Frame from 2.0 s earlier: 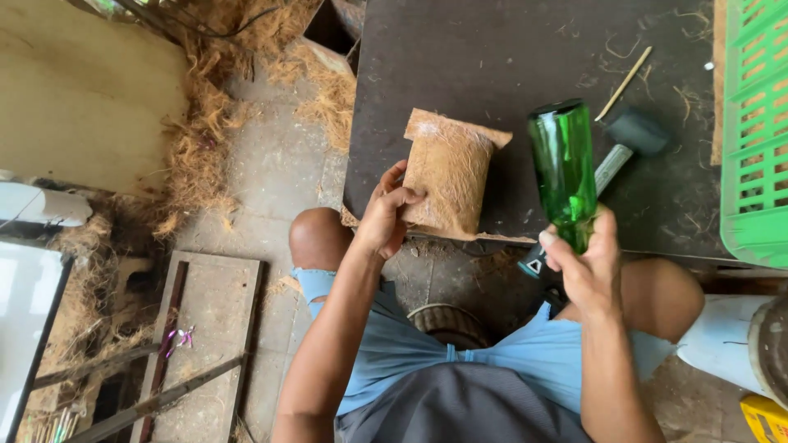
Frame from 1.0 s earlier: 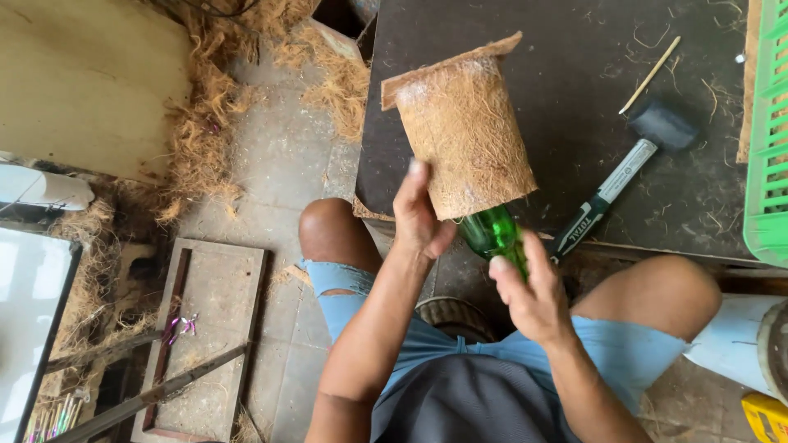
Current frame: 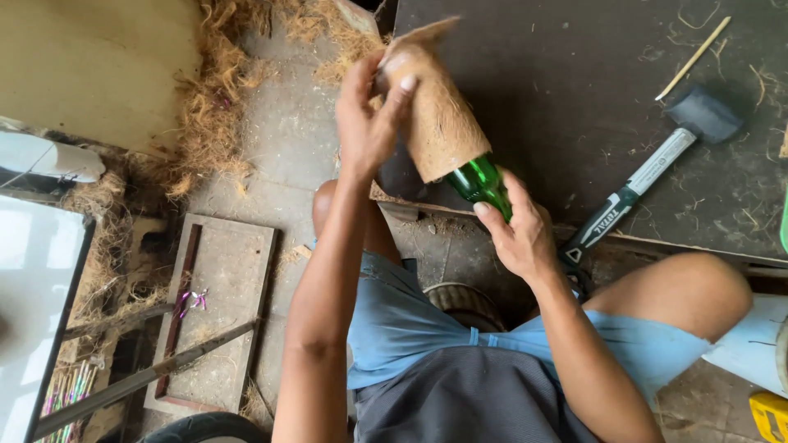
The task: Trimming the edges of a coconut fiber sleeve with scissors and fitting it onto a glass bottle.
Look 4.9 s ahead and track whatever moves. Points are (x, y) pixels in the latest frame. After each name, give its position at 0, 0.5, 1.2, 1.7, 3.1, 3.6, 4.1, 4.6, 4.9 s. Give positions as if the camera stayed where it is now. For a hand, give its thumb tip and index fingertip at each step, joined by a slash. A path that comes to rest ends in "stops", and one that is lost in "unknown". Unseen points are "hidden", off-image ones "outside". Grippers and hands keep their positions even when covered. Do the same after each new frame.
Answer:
coconut fiber sleeve with square base: (437, 111) (392, 116) (406, 119) (405, 114) (400, 112) (414, 107) (418, 106) (404, 122) (414, 117)
green glass bottle: (472, 175) (435, 162) (448, 167) (451, 165) (447, 153) (464, 149) (464, 150) (457, 165) (460, 169)
left hand: (409, 81)/(390, 51) (336, 83)/(333, 86) (356, 94)/(355, 79) (355, 93)/(352, 78) (351, 107)/(347, 91) (353, 107)/(348, 92) (361, 118)/(350, 96) (359, 120)/(342, 70) (365, 112)/(358, 79)
right hand: (483, 209)/(498, 169) (440, 187)/(453, 145) (439, 174)/(458, 164) (444, 174)/(462, 158) (455, 166)/(473, 149) (464, 156)/(479, 141) (454, 161)/(474, 137) (453, 171)/(467, 142) (453, 175)/(469, 147)

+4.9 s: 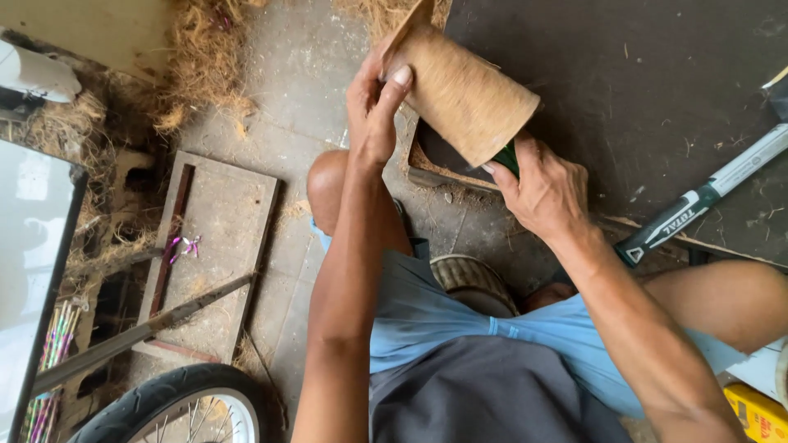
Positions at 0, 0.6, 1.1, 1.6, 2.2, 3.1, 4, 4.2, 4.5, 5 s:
coconut fiber sleeve with square base: (462, 92) (444, 108) (461, 91) (457, 93) (472, 90) (469, 95) (466, 89) (461, 107) (431, 104) (478, 93)
green glass bottle: (504, 158) (508, 154) (507, 156) (507, 151) (518, 155) (517, 156) (522, 142) (517, 159) (557, 180) (726, 105)
left hand: (406, 81)/(399, 38) (382, 83)/(369, 40) (391, 86)/(390, 61) (414, 79)/(401, 49) (415, 97)/(402, 53) (431, 85)/(420, 30) (399, 106)/(408, 39) (420, 96)/(410, 54) (377, 108)/(370, 70) (423, 133)/(422, 96)
right hand: (494, 164)/(518, 134) (499, 168)/(527, 138) (501, 165)/(529, 139) (504, 171)/(531, 146) (512, 158)/(532, 116) (512, 160)/(528, 124) (521, 158)/(535, 121) (516, 166)/(521, 127) (602, 223)/(614, 173) (758, 80)/outside

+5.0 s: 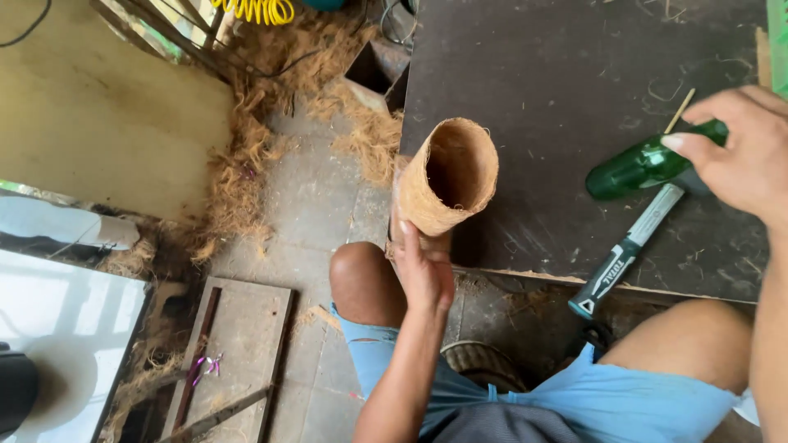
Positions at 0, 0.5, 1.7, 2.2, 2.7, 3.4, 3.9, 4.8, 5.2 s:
coconut fiber sleeve with square base: (445, 185) (464, 191) (508, 261) (523, 271) (523, 265) (519, 265) (528, 278) (551, 304) (537, 270)
green glass bottle: (650, 164) (633, 161) (643, 138) stops
left hand: (405, 220)/(404, 192) (436, 228)/(437, 208) (504, 307)/(481, 233) (523, 321)/(499, 236) (527, 316)/(494, 229) (529, 300)/(494, 245) (533, 311)/(505, 253) (531, 321)/(538, 256) (555, 314)/(527, 230)
right hand: (677, 140)/(698, 116) (659, 133)/(682, 85) (563, 251)/(546, 214) (551, 247)/(544, 211) (591, 222)/(581, 204) (606, 242)/(583, 217) (566, 238)/(557, 226) (575, 240)/(565, 220) (542, 262)/(548, 272)

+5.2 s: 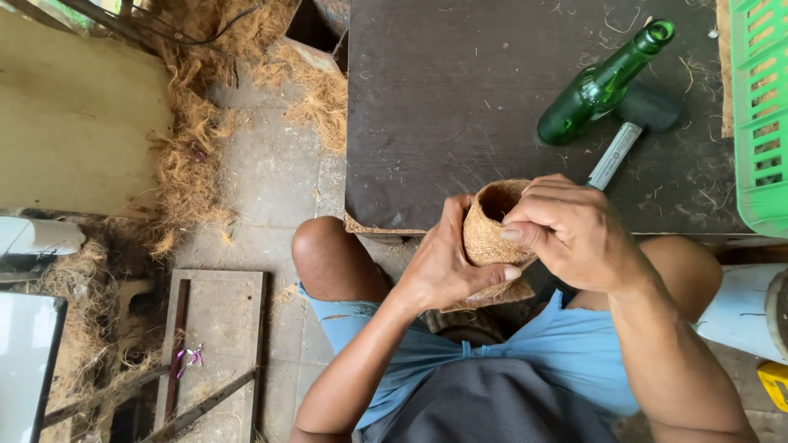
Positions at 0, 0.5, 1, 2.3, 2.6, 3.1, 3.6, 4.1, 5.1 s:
coconut fiber sleeve with square base: (499, 236) (495, 234) (493, 231) (455, 222) (298, 297) (208, 374) (203, 375) (249, 344) (351, 299)
red-handled scissors: hidden hidden hidden hidden outside outside outside outside (463, 305)
left hand: (518, 279)/(486, 197) (509, 262)/(483, 190) (492, 253)/(477, 198) (447, 246)/(406, 186) (306, 342)/(249, 260) (220, 399)/(176, 364) (203, 405)/(171, 356) (245, 375)/(217, 314) (351, 326)/(335, 251)
right hand: (502, 228)/(509, 237) (526, 220)/(511, 186) (575, 178)/(556, 155) (489, 230)/(494, 169) (397, 239)/(370, 175) outside outside outside (481, 371)/(478, 331)

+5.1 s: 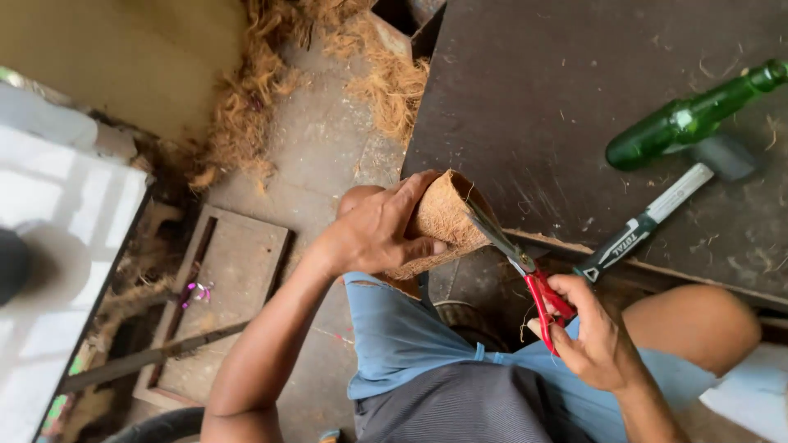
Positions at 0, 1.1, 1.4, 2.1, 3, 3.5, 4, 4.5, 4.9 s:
coconut fiber sleeve with square base: (443, 221) (441, 199) (449, 197) (456, 233) (470, 210) (479, 224) (484, 207) (482, 209) (479, 211)
red-handled scissors: (527, 267) (520, 269) (519, 264) (591, 229) (571, 230) (566, 243) (575, 235) (576, 235) (582, 236)
left hand: (440, 247)/(435, 173) (441, 244)/(418, 166) (453, 234)/(423, 168) (446, 261)/(435, 175) (471, 227)/(432, 174) (469, 235)/(450, 179) (482, 251)/(455, 180) (478, 254)/(454, 178) (483, 254)/(464, 173)
right hand: (543, 326)/(549, 288) (532, 331)/(547, 284) (535, 321)/(548, 280) (615, 292)/(618, 257) (583, 296)/(584, 261) (577, 307)/(583, 272) (583, 304)/(605, 262) (587, 304)/(606, 264) (604, 305)/(614, 268)

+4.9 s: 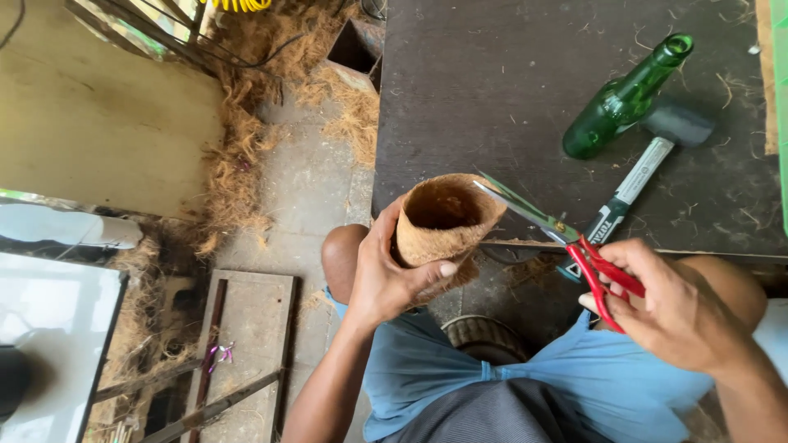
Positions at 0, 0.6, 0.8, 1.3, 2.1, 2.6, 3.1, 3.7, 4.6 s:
coconut fiber sleeve with square base: (445, 231) (445, 243) (446, 245) (460, 244) (462, 248) (468, 258) (466, 262) (470, 271) (486, 285)
red-handled scissors: (569, 235) (581, 231) (583, 235) (589, 235) (596, 244) (591, 251) (589, 251) (596, 261) (588, 264)
left hand: (454, 271)/(427, 198) (430, 253)/(425, 213) (432, 254)/(427, 215) (458, 271)/(444, 212) (453, 282)/(443, 215) (455, 291)/(450, 219) (451, 296)/(450, 225) (449, 303)/(455, 234) (462, 315)/(475, 246)
right hand: (598, 302)/(600, 263) (608, 294)/(606, 261) (612, 298)/(611, 259) (623, 307)/(632, 257) (640, 317)/(639, 267) (635, 325)/(634, 270) (627, 328)/(638, 270) (643, 328)/(645, 276) (637, 335)/(636, 279)

